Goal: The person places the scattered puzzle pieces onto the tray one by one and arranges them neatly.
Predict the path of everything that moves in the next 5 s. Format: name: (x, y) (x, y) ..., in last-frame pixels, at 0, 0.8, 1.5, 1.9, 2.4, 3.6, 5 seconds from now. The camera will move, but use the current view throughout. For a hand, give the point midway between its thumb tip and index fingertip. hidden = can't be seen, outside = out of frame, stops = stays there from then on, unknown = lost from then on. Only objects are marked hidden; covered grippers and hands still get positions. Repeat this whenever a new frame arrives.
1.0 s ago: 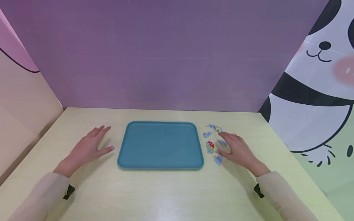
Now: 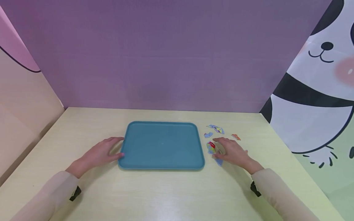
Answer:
red and yellow rounded puzzle piece: (211, 147) (211, 147) (211, 147) (211, 147) (211, 147) (209, 137) (177, 134)
right hand: (219, 146) (217, 146) (216, 146) (216, 146) (216, 146) (214, 137) (182, 134)

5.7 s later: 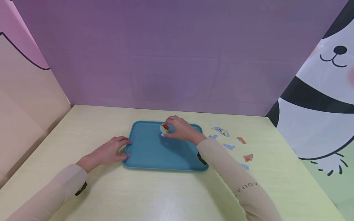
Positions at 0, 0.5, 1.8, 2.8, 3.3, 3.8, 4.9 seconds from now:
red and yellow rounded puzzle piece: (164, 130) (154, 129) (144, 130) stops
right hand: (171, 130) (161, 130) (151, 131) (150, 132) (150, 131) (152, 131) (167, 132)

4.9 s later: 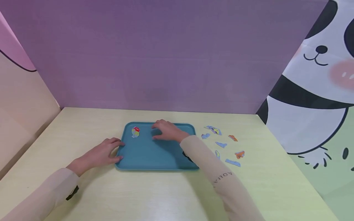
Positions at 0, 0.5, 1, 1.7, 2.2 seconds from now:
right hand: (160, 133) (170, 131) (179, 131) (194, 132) unknown

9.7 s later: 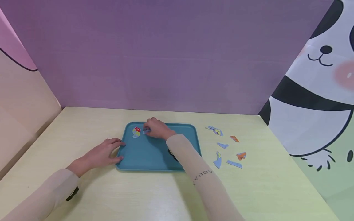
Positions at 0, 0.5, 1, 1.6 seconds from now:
right hand: (153, 131) (154, 131) (162, 132) unknown

